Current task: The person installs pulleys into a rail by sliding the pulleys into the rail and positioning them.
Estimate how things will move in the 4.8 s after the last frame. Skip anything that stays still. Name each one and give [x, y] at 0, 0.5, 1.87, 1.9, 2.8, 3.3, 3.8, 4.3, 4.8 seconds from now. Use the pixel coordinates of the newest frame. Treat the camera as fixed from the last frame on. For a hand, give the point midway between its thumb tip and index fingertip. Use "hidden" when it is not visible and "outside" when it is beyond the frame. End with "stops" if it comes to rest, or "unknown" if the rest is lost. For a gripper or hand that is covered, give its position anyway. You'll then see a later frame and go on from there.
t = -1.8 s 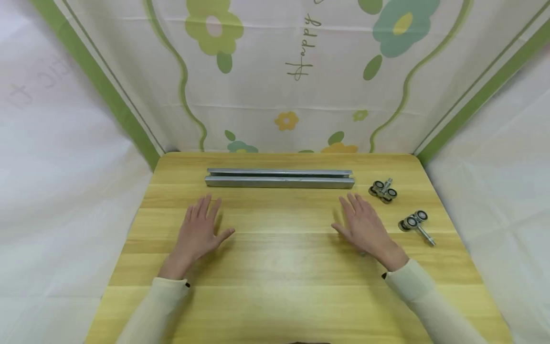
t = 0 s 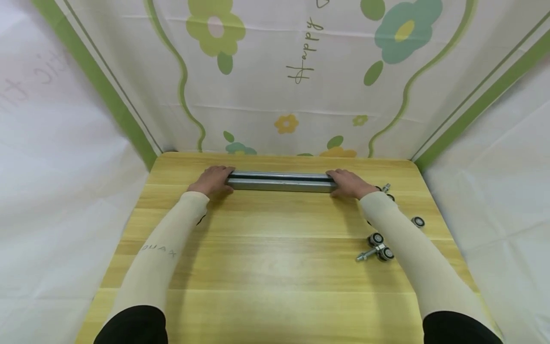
silver metal channel rail: [280, 182] [280, 182] [263, 213] [263, 214] [251, 229] stops
left hand: [232, 179] [230, 181] [206, 212] [205, 213] [196, 231] [197, 232] [197, 231] [194, 230] [190, 231]
right hand: [330, 184] [329, 184] [320, 220] [320, 221] [316, 234] [315, 234] [323, 232] [345, 238] [358, 258]

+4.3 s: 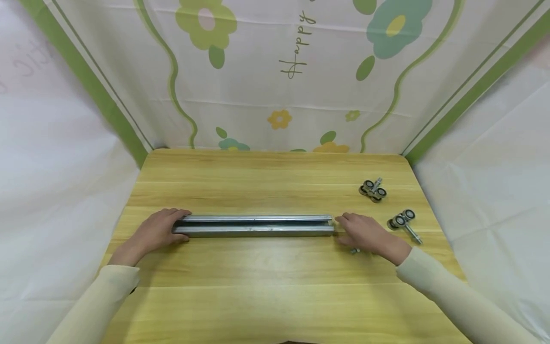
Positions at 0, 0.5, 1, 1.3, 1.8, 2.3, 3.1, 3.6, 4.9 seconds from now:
four-wheel metal pulley with bolt: [364, 244] [364, 244] [367, 239] [367, 239] [372, 236] [378, 236] [378, 237] [377, 237] [350, 226]
right hand: [339, 232] [351, 252] [356, 251] [356, 250] [360, 243] [379, 232] [383, 233] [382, 233] [354, 221]

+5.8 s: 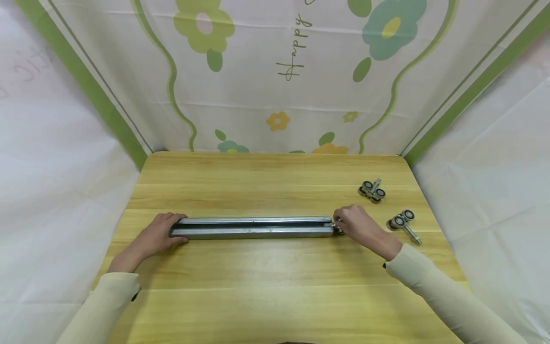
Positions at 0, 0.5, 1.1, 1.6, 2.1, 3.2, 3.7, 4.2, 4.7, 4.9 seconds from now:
four-wheel metal pulley with bolt: [334, 226] [330, 226] [325, 225] [315, 225] [300, 224] [280, 225] stops
left hand: [185, 230] [185, 230] [185, 231] [185, 230] [185, 231] [185, 230] [184, 230] [204, 213] [249, 204] [263, 207]
right hand: [336, 223] [332, 223] [327, 222] [317, 222] [301, 223] [279, 223] [275, 224] [293, 224] [299, 229] [299, 228]

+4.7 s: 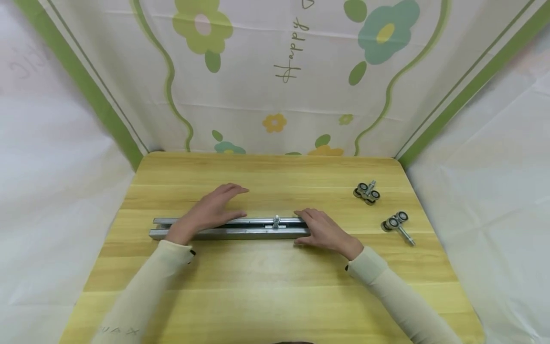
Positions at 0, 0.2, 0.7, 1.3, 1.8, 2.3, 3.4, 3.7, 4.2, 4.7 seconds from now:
four-wheel metal pulley with bolt: [276, 224] [276, 224] [276, 224] [277, 223] [270, 223] [258, 224] [225, 224] [217, 224] [201, 225] [188, 225]
left hand: [246, 205] [260, 207] [282, 219] [280, 227] [273, 227] [260, 226] [226, 228] [217, 228] [201, 228] [187, 227]

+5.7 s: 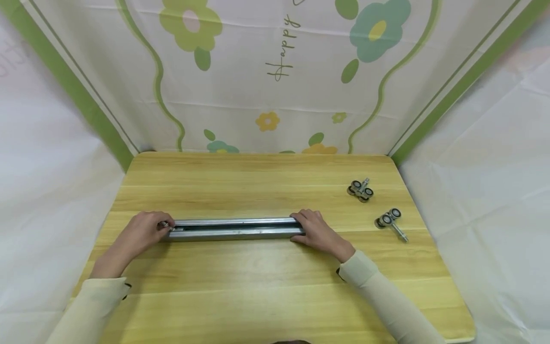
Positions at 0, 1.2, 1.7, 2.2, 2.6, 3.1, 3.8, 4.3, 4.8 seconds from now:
right hand: [290, 230] [294, 228] [326, 223] [374, 217] [398, 223] [406, 231] [399, 236] [401, 234] [403, 226]

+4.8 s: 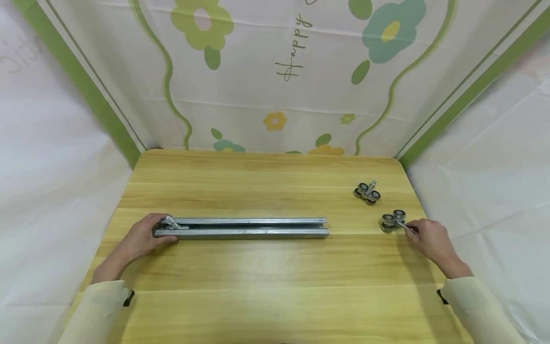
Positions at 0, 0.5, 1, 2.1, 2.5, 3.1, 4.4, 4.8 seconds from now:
four-wheel metal pulley with bolt: [396, 222] [394, 228] [393, 228] [379, 229] [364, 230] [347, 229] [329, 226] [323, 225]
right hand: [411, 230] [404, 224] [401, 226] [386, 227] [371, 227] [351, 226] [330, 225] [324, 225]

